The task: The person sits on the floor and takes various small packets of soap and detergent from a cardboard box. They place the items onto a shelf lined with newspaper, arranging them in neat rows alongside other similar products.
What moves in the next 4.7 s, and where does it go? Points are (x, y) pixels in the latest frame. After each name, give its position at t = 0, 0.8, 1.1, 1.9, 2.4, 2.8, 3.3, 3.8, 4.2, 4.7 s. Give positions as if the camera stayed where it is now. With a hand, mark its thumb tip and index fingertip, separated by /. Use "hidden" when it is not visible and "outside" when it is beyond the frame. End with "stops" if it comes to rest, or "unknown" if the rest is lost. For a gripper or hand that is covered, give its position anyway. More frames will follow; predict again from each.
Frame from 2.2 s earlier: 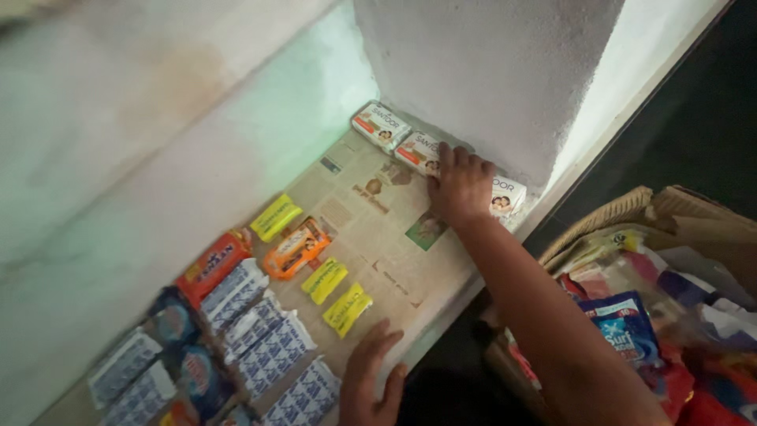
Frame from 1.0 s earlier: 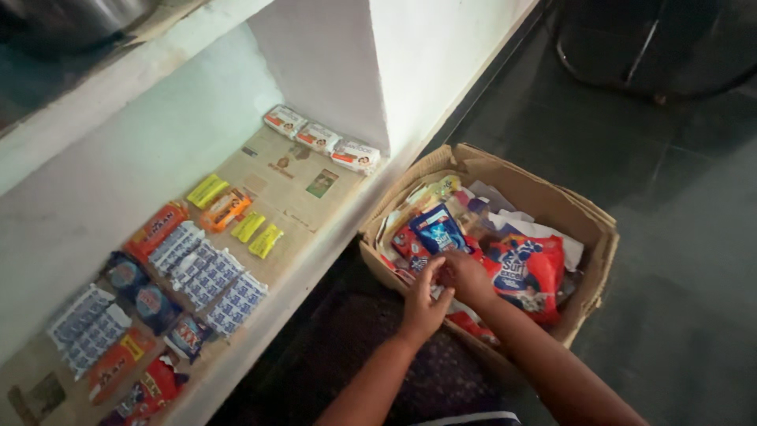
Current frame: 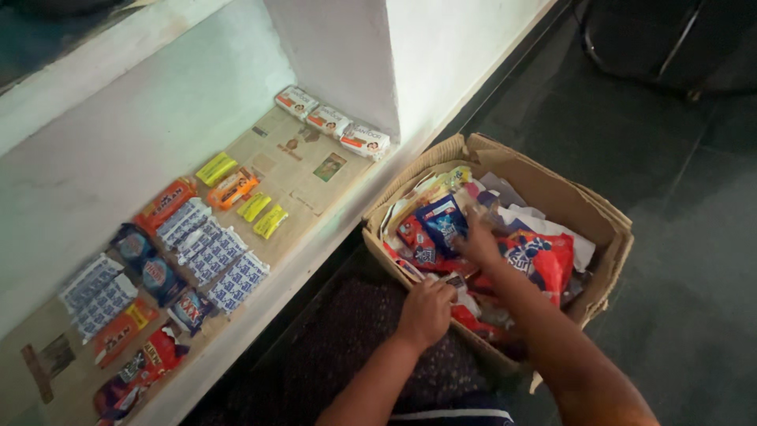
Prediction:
blue detergent sachet: (444, 222) (442, 211) (403, 247) stops
red Surf Excel soap bar: (415, 238) (415, 238) (415, 238) (415, 238) (414, 230) (441, 197) (435, 249) (423, 261) (413, 263) (395, 288)
left hand: (449, 299)/(452, 301) (449, 297)/(452, 299) (450, 298)/(452, 298) (446, 299)/(450, 297) (447, 301)/(448, 299) (452, 296)/(453, 296) (436, 291)/(439, 271) (436, 298)/(419, 260) (433, 291)/(416, 259) (398, 299)/(404, 275)
right hand: (454, 235)/(466, 206) (448, 226)/(454, 222) (426, 263)/(422, 255) (437, 210)/(442, 201) (419, 221)/(428, 216) (467, 196)/(470, 189) (468, 247)/(464, 240) (451, 257)/(451, 252) (444, 266)/(440, 254) (431, 284)/(421, 255)

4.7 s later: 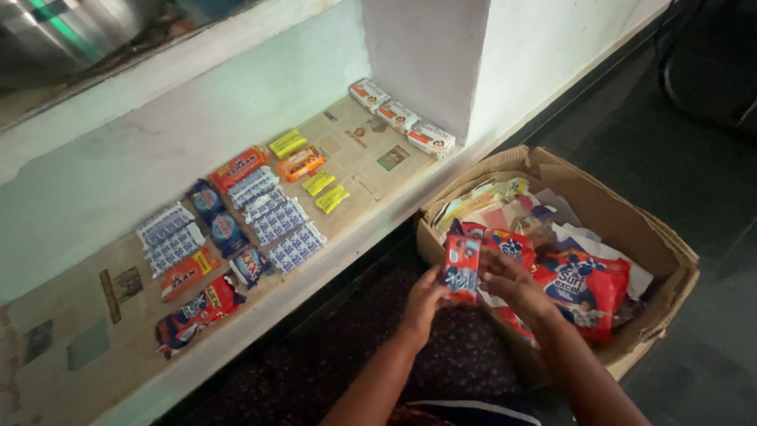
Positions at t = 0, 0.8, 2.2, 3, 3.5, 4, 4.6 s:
red Surf Excel soap bar: (461, 269) (381, 223) (386, 158) (380, 147) (379, 147) (379, 147) (355, 126)
left hand: (448, 287)/(454, 267) (369, 249)/(360, 233) (386, 187)/(371, 165) (375, 174)/(372, 166) (373, 171)/(369, 168) (367, 168)/(364, 161) (372, 176)/(359, 161)
right hand: (484, 277)/(476, 250) (412, 219)/(406, 209) (395, 176)/(397, 156) (379, 179)/(377, 172) (385, 181)/(388, 161) (381, 180)/(389, 157) (360, 148)/(364, 129)

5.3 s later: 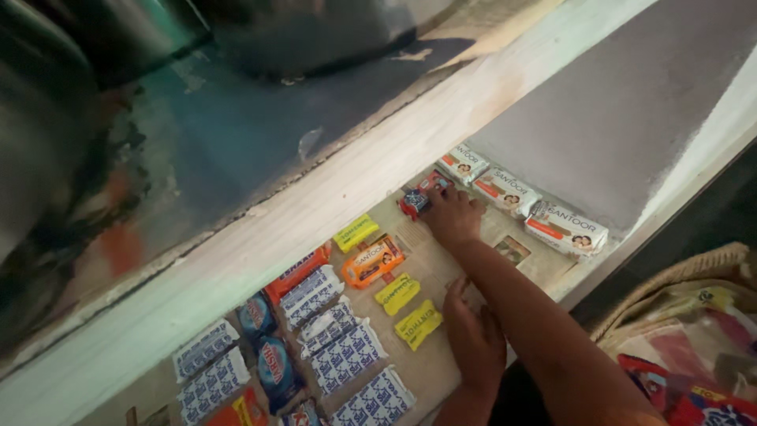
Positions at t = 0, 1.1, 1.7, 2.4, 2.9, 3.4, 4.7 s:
red Surf Excel soap bar: (642, 385) (642, 385) (642, 385) (642, 385) (642, 385) (642, 385) outside
left hand: (484, 305)/(462, 281) (485, 303)/(461, 280) (489, 306)/(464, 280) (500, 327)/(489, 296) outside outside outside
right hand: (426, 214)/(432, 193) (422, 213)/(422, 193) (420, 217)/(428, 186) (613, 354)/(597, 326) outside outside outside

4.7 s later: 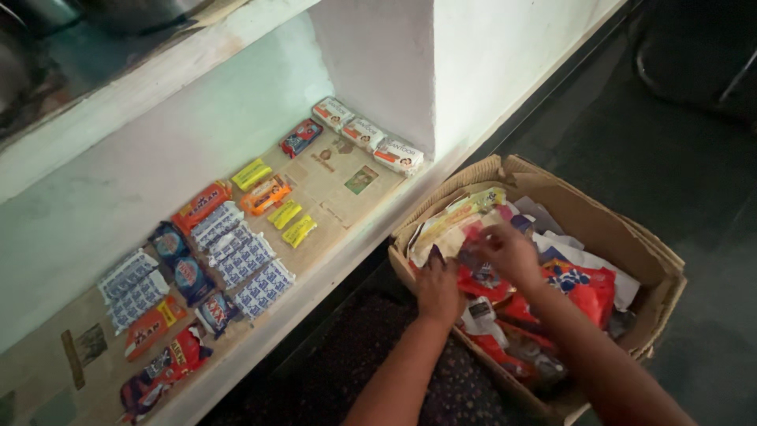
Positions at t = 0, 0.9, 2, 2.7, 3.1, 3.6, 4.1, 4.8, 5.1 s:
blue detergent sachet: (434, 257) (461, 245) stops
red Surf Excel soap bar: (473, 248) (470, 241) (452, 238) (348, 168) (320, 151) stops
left hand: (455, 287)/(449, 264) (468, 277)/(442, 254) (445, 261)/(418, 242) (344, 186)/(320, 172) (319, 170)/(298, 158) (319, 169)/(301, 153) (319, 170)/(305, 154) (316, 170)/(305, 158) (352, 211)/(344, 199)
right hand: (474, 247)/(481, 238) (502, 237)/(498, 225) (483, 247)/(482, 232) (370, 172)/(371, 153) (337, 160)/(337, 134) (326, 162)/(320, 141) (329, 160)/(326, 137) (334, 160)/(338, 135) (340, 159)/(338, 139)

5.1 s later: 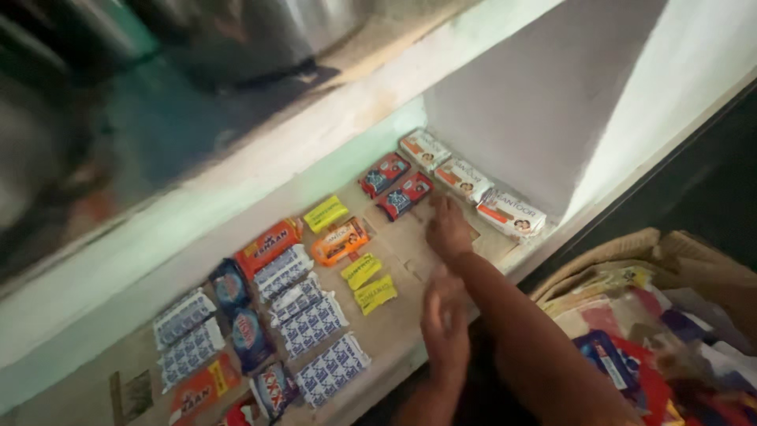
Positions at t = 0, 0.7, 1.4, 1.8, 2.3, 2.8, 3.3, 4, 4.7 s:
blue detergent sachet: (606, 364) (606, 364) (609, 394) (608, 397) (609, 394) (603, 388) (604, 388) (689, 353) (552, 371)
small red Surf Excel pouch: (645, 390) (645, 390) (645, 390) (645, 390) (645, 390) (645, 390) (624, 382) (736, 374) hidden
left hand: (455, 298)/(443, 278) outside/(633, 406) outside/(615, 395) outside/(618, 397) outside/(615, 392) outside/(611, 389) outside/(602, 386) outside/(575, 377) (571, 418)/(553, 376)
right hand: (435, 218)/(434, 194) outside/(740, 389) (701, 388)/(695, 379) outside (724, 382)/(720, 370) (628, 395)/(636, 370) (624, 394)/(632, 358) (741, 380)/outside (606, 409)/(593, 389)

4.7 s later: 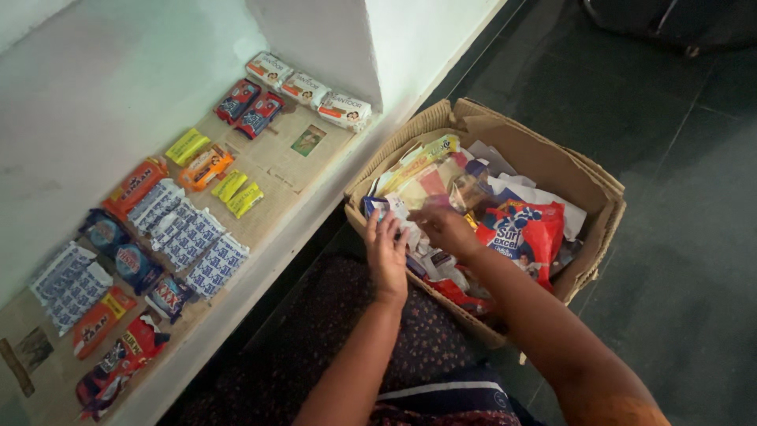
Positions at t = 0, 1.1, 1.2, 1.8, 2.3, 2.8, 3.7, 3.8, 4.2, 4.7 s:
red Surf Excel packet with blue edge: hidden (419, 206) (425, 204) (407, 213) (411, 235) (416, 244) (306, 255) (283, 263) (185, 306) (136, 302)
left hand: (380, 226)/(377, 211) (381, 223)/(378, 206) (383, 223)/(378, 205) (390, 222)/(383, 207) (379, 220)/(383, 216) (377, 217)/(387, 216) (283, 282)/(288, 271) (255, 293)/(263, 280) (145, 347)/(159, 322) (107, 339)/(124, 321)
right hand: (420, 227)/(411, 217) (423, 225)/(437, 215) (431, 212)/(443, 202) (427, 214)/(423, 209) (414, 226)/(412, 226) (410, 232)/(408, 234) (322, 248)/(326, 232) (312, 247)/(306, 245) (216, 273)/(215, 283) (143, 250)/(153, 259)

